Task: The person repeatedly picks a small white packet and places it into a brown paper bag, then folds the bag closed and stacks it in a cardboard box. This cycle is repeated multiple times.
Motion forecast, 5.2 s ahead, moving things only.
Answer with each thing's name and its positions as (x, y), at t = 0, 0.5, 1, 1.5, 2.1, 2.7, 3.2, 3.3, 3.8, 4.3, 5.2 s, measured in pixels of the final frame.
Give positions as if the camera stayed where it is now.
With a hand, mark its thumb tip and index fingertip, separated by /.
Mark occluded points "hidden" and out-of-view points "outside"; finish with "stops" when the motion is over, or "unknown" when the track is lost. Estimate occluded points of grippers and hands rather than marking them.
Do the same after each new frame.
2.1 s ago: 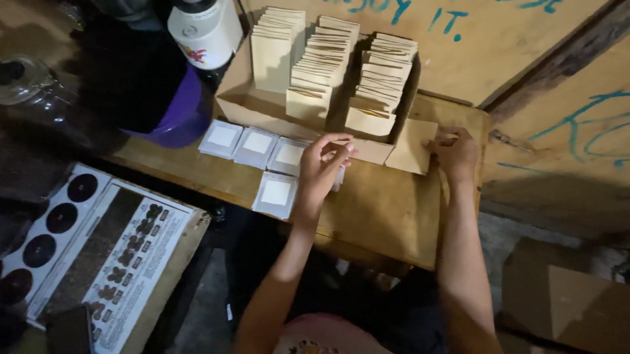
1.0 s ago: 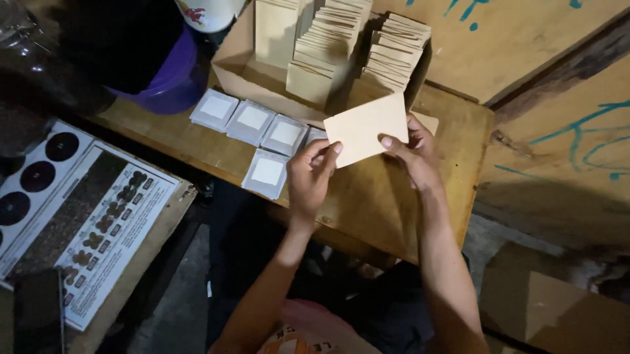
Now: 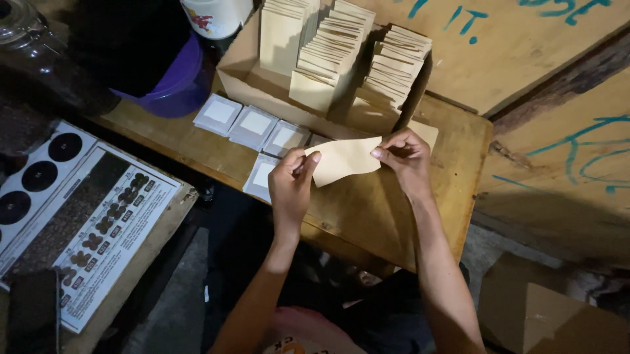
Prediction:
brown paper bag: (344, 159) (339, 157) (331, 159) (333, 160) (335, 165) (356, 151) (340, 173) (338, 171) (345, 158) (339, 164) (293, 180)
left hand: (312, 155)/(315, 160) (310, 151)/(312, 151) (328, 154)/(327, 152) (337, 161)/(329, 157) (313, 161)/(317, 165) (329, 176)/(323, 169) (311, 165)/(313, 161) (308, 164)/(310, 160) (317, 173)/(313, 166) (299, 172)/(305, 170) (314, 177)/(254, 156)
right hand: (370, 151)/(385, 147) (363, 155)/(371, 145) (354, 157)/(359, 153) (357, 162)/(352, 155) (360, 163)/(350, 157) (386, 143)/(374, 137) (363, 162)/(362, 172) (360, 157)/(359, 171) (375, 161)/(367, 143) (379, 174)/(367, 150) (349, 216)/(329, 178)

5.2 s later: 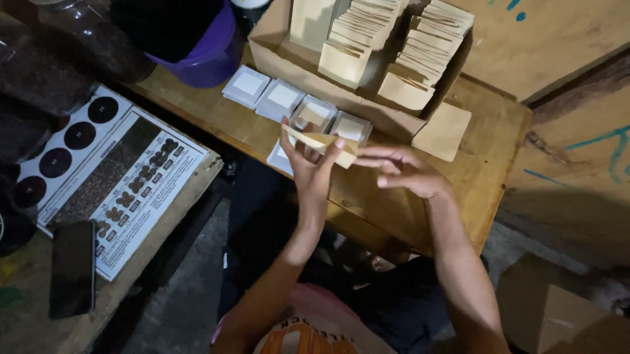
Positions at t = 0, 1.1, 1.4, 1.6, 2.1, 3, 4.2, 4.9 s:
brown paper bag: (320, 145) (297, 142) (296, 142) (294, 142) (293, 144) (311, 146) (324, 148) (327, 136)
small white packet: (349, 129) (352, 127) (349, 129) (349, 129) (358, 140) (367, 148) (353, 150) hidden
left hand: (342, 141)/(282, 120) (314, 130)/(257, 127) (313, 134)/(257, 133) (309, 131)/(256, 133) (303, 129)/(258, 135) (319, 136)/(278, 138) (335, 138)/(289, 137) (335, 122)/(298, 122)
right hand: (372, 187)/(355, 148) (351, 148)/(369, 138) (350, 148)/(366, 139) (354, 141)/(363, 139) (380, 127)/(375, 130) (360, 152)/(370, 144) (363, 149)/(370, 139) (364, 151)/(367, 126)

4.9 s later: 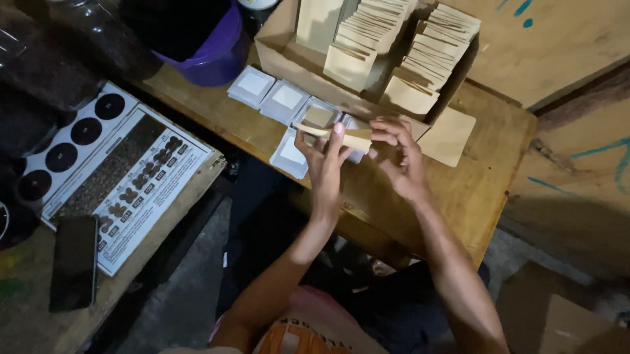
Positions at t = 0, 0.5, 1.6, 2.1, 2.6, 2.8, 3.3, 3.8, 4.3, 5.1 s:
brown paper bag: (333, 137) (340, 136) (386, 149) (360, 135) (368, 123) (376, 142) (362, 142) (331, 43) outside (308, 8)
left hand: (341, 123)/(304, 122) (341, 120)/(311, 122) (351, 139)/(335, 125) (350, 140)/(342, 128) (350, 151)/(343, 130) (353, 170)/(349, 142) (342, 129)/(341, 121) (316, 29)/(313, 13) outside outside
right hand: (369, 153)/(372, 128) (373, 149)/(379, 129) (403, 133)/(404, 130) (362, 155)/(364, 140) (379, 147)/(376, 127) (399, 128)/(388, 123) (386, 134)/(393, 139) (370, 34)/(376, 23) outside outside

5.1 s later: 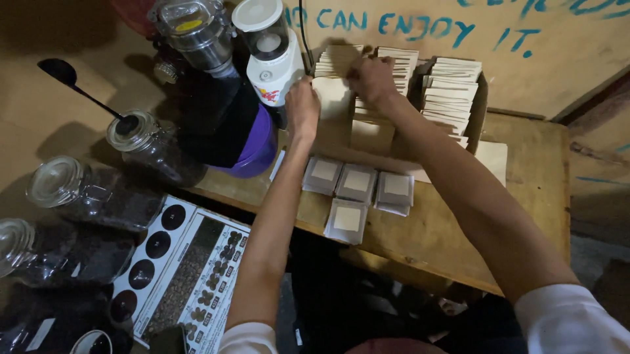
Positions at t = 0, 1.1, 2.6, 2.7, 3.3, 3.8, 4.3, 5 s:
brown paper bag: (491, 160) (491, 160) (491, 160) (491, 160) (491, 160) (491, 160) (491, 160) (536, 140)
left hand: (304, 92)/(312, 81) (320, 117)/(329, 121) (325, 126)/(326, 127) (323, 123)/(326, 128) (324, 120)/(331, 112) (323, 119)/(329, 118) (332, 92)/(340, 94) (365, 185)/(364, 178)
right hand: (348, 82)/(353, 78) (372, 64)/(361, 73) (532, 126)/(538, 127) (530, 128)/(536, 125) (526, 137)/(526, 130) (519, 137)/(521, 134) (490, 156)/(513, 151) (569, 131)/(560, 135)

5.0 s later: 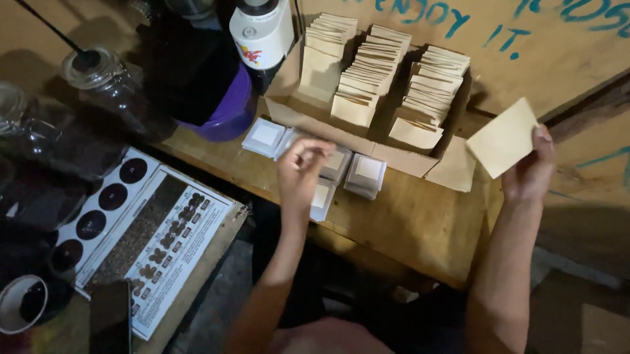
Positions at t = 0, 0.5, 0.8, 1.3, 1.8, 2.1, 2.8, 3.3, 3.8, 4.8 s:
brown paper bag: (504, 137) (420, 165) (401, 181) (390, 191) (385, 189) (383, 188) (376, 190) (373, 192) (375, 192) (369, 176)
left hand: (330, 156)/(330, 148) (395, 194)/(374, 167) (368, 189)/(364, 187) (361, 185)/(360, 182) (357, 189)/(353, 186) (356, 191)/(352, 185) (356, 204)/(354, 203) (352, 200)/(346, 195) (345, 197)/(344, 190) (342, 193)/(322, 178)
right hand: (536, 132)/(528, 135) (454, 147)/(464, 148) (438, 160)/(448, 151) (414, 175)/(425, 152) (405, 180)/(416, 168) (402, 186)/(407, 168) (393, 182)/(397, 178) (391, 189)/(393, 187) (397, 181)/(385, 173) (400, 178)/(392, 168)

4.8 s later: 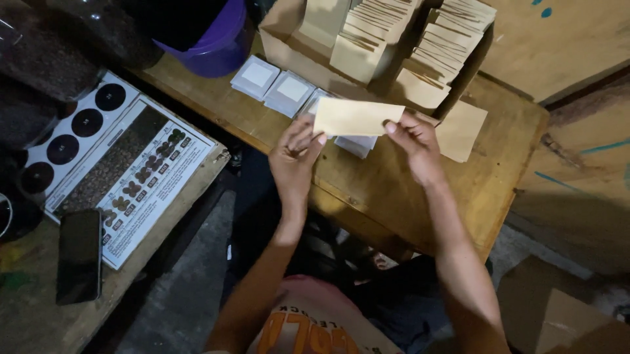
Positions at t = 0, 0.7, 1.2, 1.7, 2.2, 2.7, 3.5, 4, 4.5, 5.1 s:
brown paper bag: (357, 118) (313, 134) (296, 127) (283, 129) (284, 130) (282, 131) (287, 129) (298, 127) (305, 131) (312, 132)
small white packet: (356, 142) (356, 142) (356, 142) (356, 142) (353, 131) (348, 123) (347, 128) (349, 135) (343, 143) (343, 144)
left hand: (326, 136)/(307, 117) (330, 136)/(273, 109) (315, 126)/(253, 116) (298, 127)/(246, 120) (299, 128)/(246, 116) (294, 125)/(245, 118) (288, 117)/(253, 128) (315, 119)/(263, 123) (322, 122)/(262, 126) (330, 127)/(272, 131)
right hand: (393, 130)/(386, 119) (335, 165)/(332, 142) (359, 136)/(354, 132) (348, 142)/(374, 134) (353, 144)/(372, 136) (364, 138)/(373, 114) (375, 129)/(391, 120) (366, 132)/(380, 127) (363, 138)/(362, 135) (360, 137)/(371, 121)

